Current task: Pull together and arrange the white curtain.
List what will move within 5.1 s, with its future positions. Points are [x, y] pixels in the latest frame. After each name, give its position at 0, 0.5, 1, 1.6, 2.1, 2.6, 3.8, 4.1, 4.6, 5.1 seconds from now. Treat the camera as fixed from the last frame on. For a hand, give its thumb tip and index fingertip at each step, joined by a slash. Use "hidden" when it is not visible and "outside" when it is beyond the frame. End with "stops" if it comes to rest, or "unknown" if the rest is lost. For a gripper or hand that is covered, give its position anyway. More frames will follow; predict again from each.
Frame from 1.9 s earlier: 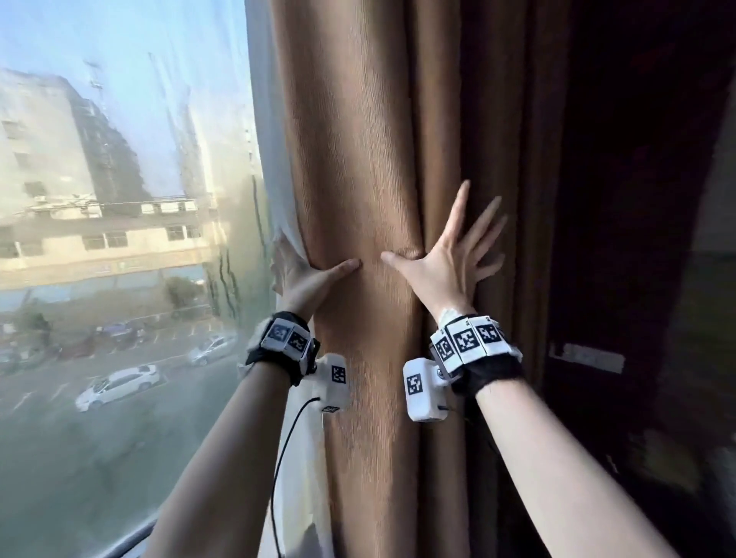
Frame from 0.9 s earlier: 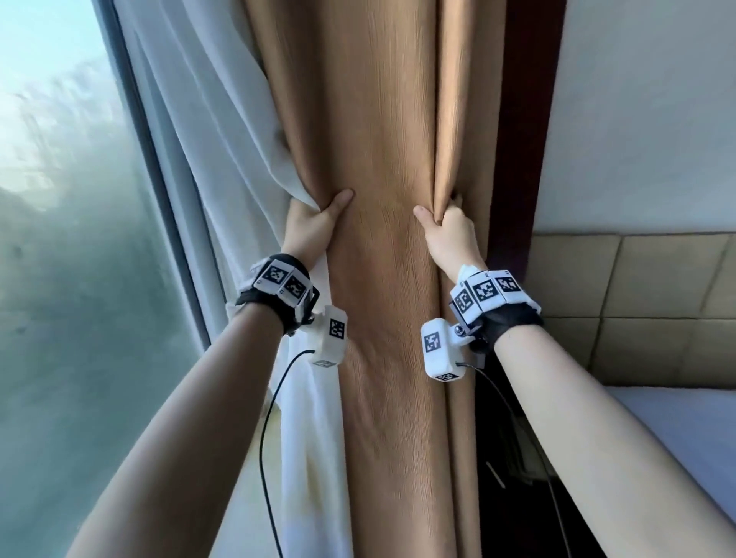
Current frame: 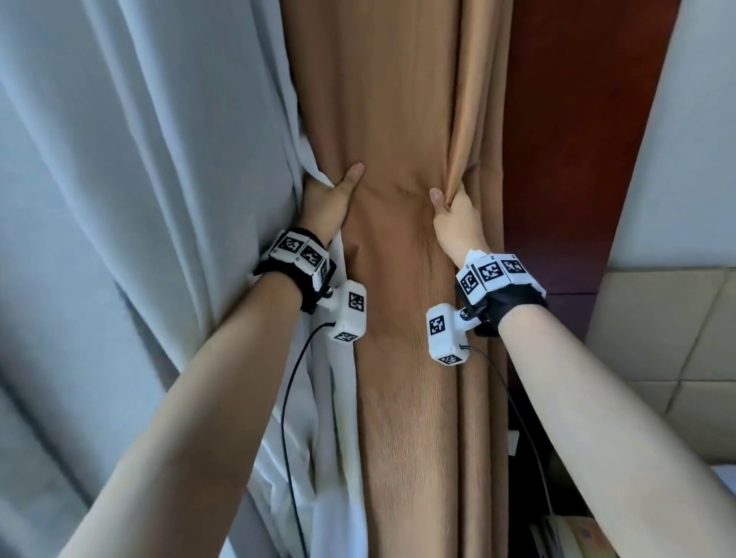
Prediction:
white sheer curtain: [236, 219] [226, 230] [185, 340] outside outside [115, 482] outside outside [51, 472] outside
brown curtain with grey lining: [403, 253] [408, 258] [433, 375] outside outside outside outside outside [556, 540] hidden
left hand: [361, 164]/[340, 164] [365, 185]/[344, 186] [376, 367]/[301, 295] outside outside outside outside outside outside outside
right hand: [438, 189]/[444, 178] [447, 211]/[457, 198] [514, 319]/[531, 292] unknown

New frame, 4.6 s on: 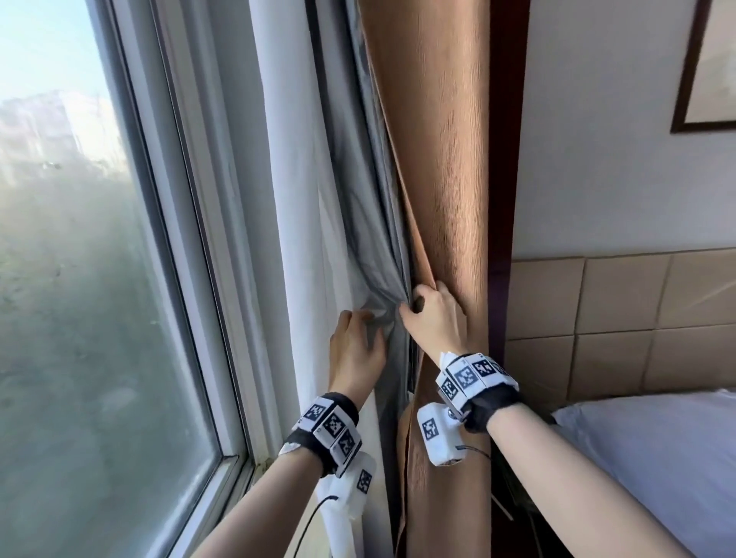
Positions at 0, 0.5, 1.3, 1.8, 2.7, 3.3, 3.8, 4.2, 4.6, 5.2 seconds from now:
white sheer curtain: [316, 270] [323, 289] [346, 277] [373, 272] [401, 316] [419, 318] [413, 341] [404, 372] [416, 384] [387, 375]
brown curtain with grey lining: [443, 265] [471, 290] [503, 287] [488, 273] [503, 307] [507, 316] [506, 318] [487, 336] [523, 351] [473, 343]
left hand: [380, 327]/[378, 316] [410, 343]/[382, 329] [421, 318]/[415, 327] [459, 354]/[452, 366] [398, 332]/[369, 308] [413, 324]/[406, 334] [360, 331]/[354, 358] [446, 404]/[449, 412] [376, 416]/[420, 368] [462, 429]/[461, 395]
right hand: [402, 303]/[411, 308] [513, 339]/[516, 304] [541, 369]/[508, 343] [482, 371]/[489, 302] [486, 336]/[487, 354] [490, 332]/[481, 332] [502, 340]/[496, 323] [464, 359]/[462, 352] [522, 369]/[518, 341] [447, 368]/[448, 364]

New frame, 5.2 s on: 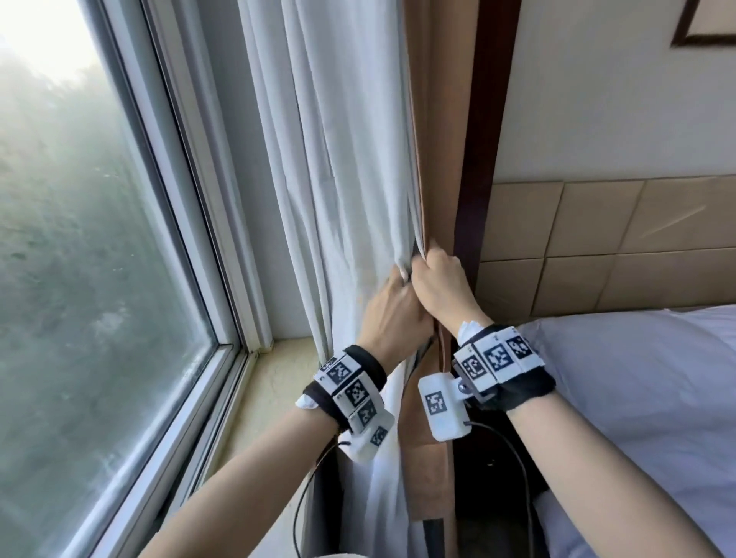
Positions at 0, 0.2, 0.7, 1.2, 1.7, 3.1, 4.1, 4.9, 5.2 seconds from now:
white sheer curtain: [362, 259] [361, 263] [392, 254] [406, 251] [390, 254] [377, 245] [403, 256] [381, 252] [386, 258]
brown curtain with grey lining: [439, 230] [438, 235] [460, 224] [470, 232] [466, 230] [460, 224] [487, 232] [456, 234] [457, 229]
left hand: [425, 302]/[426, 277] [430, 321]/[426, 325] [392, 258]/[354, 235] [409, 244]/[404, 250] [381, 234]/[347, 255] [425, 280]/[431, 282] [387, 238]/[368, 262] [420, 293]/[438, 266] [373, 249]/[366, 240]
right hand: [415, 250]/[417, 251] [394, 258]/[420, 256] [434, 246]/[444, 263] [444, 240]/[450, 255] [438, 239]/[445, 254] [427, 247]/[445, 258] [449, 239]/[462, 258] [408, 246]/[421, 263] [421, 256]/[441, 265]

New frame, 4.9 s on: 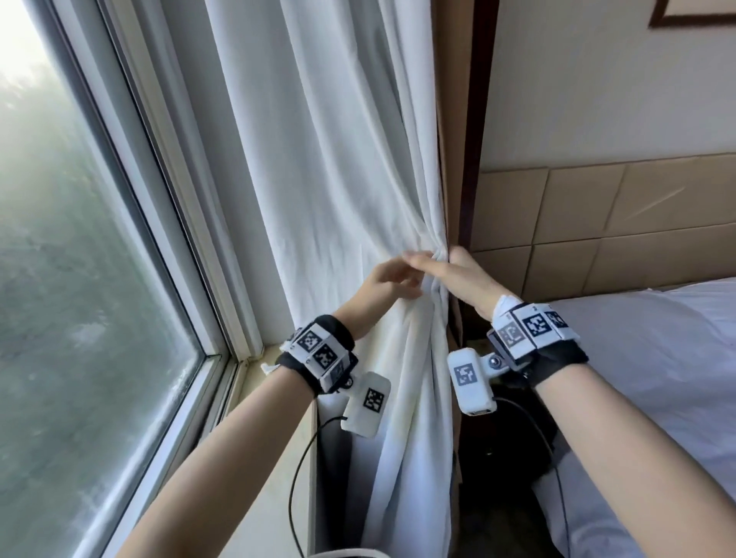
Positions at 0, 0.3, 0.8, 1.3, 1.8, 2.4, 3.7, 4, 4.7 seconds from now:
white sheer curtain: [374, 253] [379, 258] [409, 256] [391, 256] [375, 247] [376, 250] [382, 260] [365, 263] [362, 262]
brown curtain with grey lining: [452, 230] [452, 224] [474, 231] [467, 231] [444, 220] [446, 224] [454, 228] [437, 231] [444, 228]
left hand: [418, 295]/[435, 265] [364, 250]/[356, 240] [395, 239]/[384, 248] [351, 240]/[330, 262] [365, 261]/[357, 270] [410, 287]/[416, 276] [352, 240]/[335, 258] [334, 252]/[325, 266] [414, 315]/[417, 271]
right hand: [403, 246]/[415, 262] [416, 255]/[436, 262] [442, 252]/[468, 245] [439, 246]/[456, 259] [419, 261]/[424, 262] [393, 250]/[417, 267] [420, 245]/[437, 259] [409, 253]/[420, 256] [397, 244]/[410, 264]

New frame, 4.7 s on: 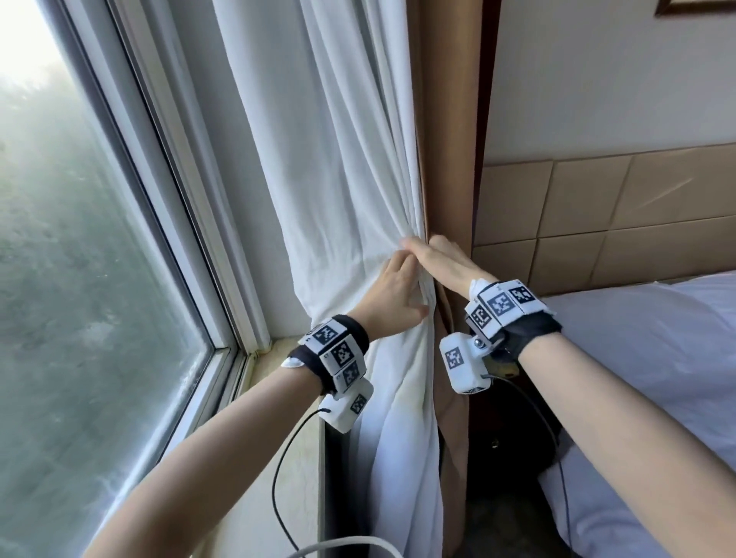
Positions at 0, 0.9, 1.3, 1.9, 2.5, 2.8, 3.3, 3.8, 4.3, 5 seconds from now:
white sheer curtain: [368, 253] [392, 256] [390, 262] [388, 261] [398, 254] [396, 255] [401, 247] [397, 247] [404, 252] [361, 235]
brown curtain with grey lining: [449, 219] [448, 223] [443, 231] [447, 229] [454, 222] [453, 224] [460, 216] [452, 217] [466, 222] [436, 216]
left hand: [420, 305]/[422, 262] [376, 248]/[377, 236] [376, 246]/[381, 239] [373, 239]/[349, 223] [378, 236]/[372, 226] [378, 242]/[387, 237] [367, 225]/[341, 223] [387, 242]/[396, 246] [389, 227]/[392, 231] [400, 229]/[398, 238]
right hand: [402, 235]/[415, 255] [404, 245]/[417, 251] [395, 246]/[403, 253] [400, 244]/[411, 257] [401, 245]/[413, 240] [401, 247]/[413, 238] [421, 245]/[421, 238] [403, 243]/[413, 238] [412, 239]/[421, 233] [411, 245]/[410, 241]

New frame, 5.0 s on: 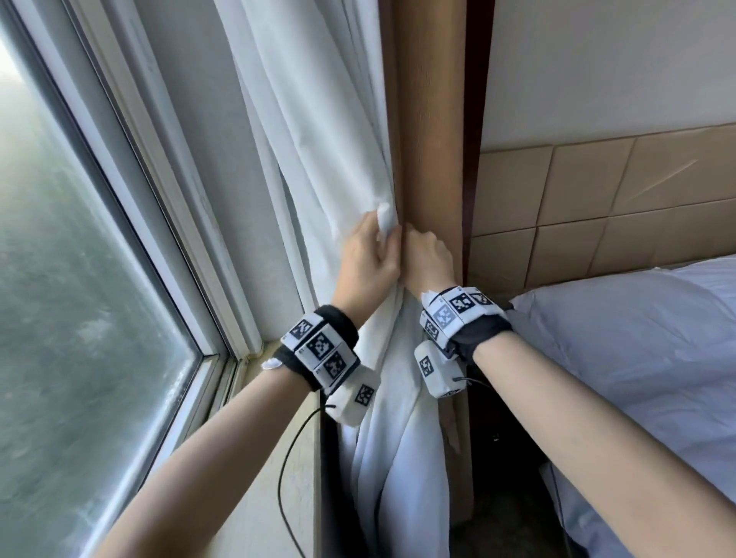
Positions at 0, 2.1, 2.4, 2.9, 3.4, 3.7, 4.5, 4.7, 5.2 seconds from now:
white sheer curtain: [351, 236] [390, 250] [369, 250] [354, 244] [350, 255] [364, 249] [385, 248] [384, 249] [394, 247]
brown curtain with grey lining: [431, 213] [460, 211] [455, 212] [444, 210] [442, 214] [441, 214] [447, 216] [447, 218] [454, 214]
left hand: [392, 229]/[390, 240] [365, 231]/[366, 235] [316, 249]/[311, 270] [397, 293]/[400, 274] [417, 310]/[411, 260] [358, 256]/[365, 271] [388, 255]/[395, 251] [399, 257]/[392, 264] [396, 262]/[396, 250]
right hand: [405, 245]/[404, 240] [406, 246]/[407, 233] [411, 233]/[419, 234] [399, 248]/[406, 237] [374, 245]/[398, 243] [378, 248]/[399, 245] [384, 257]/[378, 245] [382, 257]/[378, 245] [394, 254]/[389, 247]

